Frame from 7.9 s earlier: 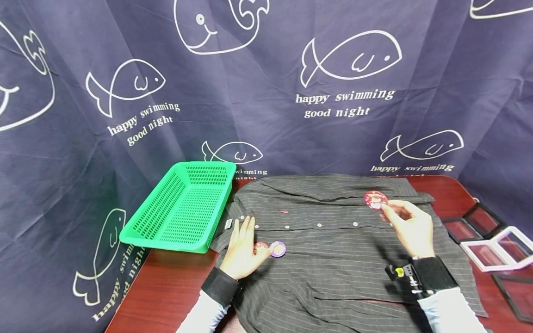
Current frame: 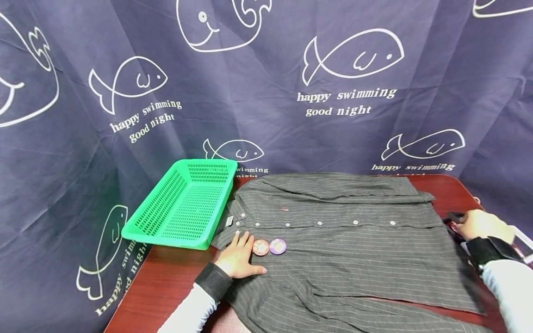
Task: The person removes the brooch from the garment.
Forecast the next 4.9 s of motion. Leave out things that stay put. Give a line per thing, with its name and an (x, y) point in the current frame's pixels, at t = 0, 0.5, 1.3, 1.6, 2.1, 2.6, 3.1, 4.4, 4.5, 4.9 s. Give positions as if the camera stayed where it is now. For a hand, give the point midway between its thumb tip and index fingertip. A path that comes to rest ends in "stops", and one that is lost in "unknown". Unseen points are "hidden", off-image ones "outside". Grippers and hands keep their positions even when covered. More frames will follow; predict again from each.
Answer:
right hand: (467, 228) (465, 229) (464, 230) (460, 221) (422, 200) (370, 195) (325, 205) (276, 242) (275, 243) (273, 245)

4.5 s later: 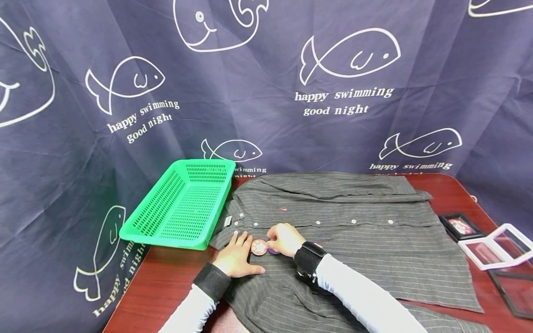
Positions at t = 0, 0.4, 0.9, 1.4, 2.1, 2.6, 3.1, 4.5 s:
right hand: (273, 242) (271, 244) (270, 248) (269, 248) (269, 248) (268, 244) (268, 245) (268, 261)

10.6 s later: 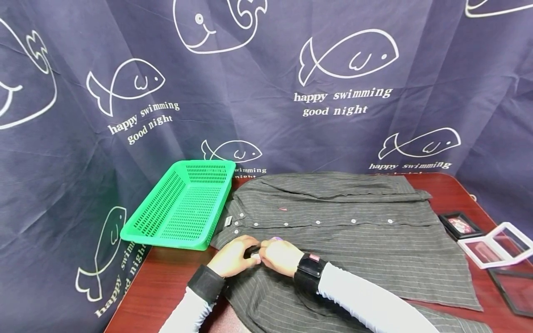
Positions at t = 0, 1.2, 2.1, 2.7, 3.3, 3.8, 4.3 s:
orange-red round brooch: hidden (258, 250) (259, 249) (259, 252) (261, 256) (269, 244) (285, 231)
right hand: (269, 261) (267, 249) (271, 250) (273, 251) (273, 254) (280, 244) (296, 232)

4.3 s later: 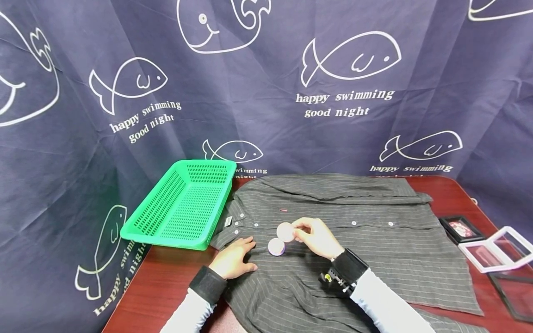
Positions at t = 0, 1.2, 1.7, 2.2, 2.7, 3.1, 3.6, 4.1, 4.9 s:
orange-red round brooch: (286, 232) (319, 211) (322, 208) (322, 206) (318, 208) (313, 211) (307, 216) stops
right hand: (297, 233) (332, 212) (333, 210) (335, 209) (333, 211) (327, 215) (321, 222) (318, 227) (321, 222)

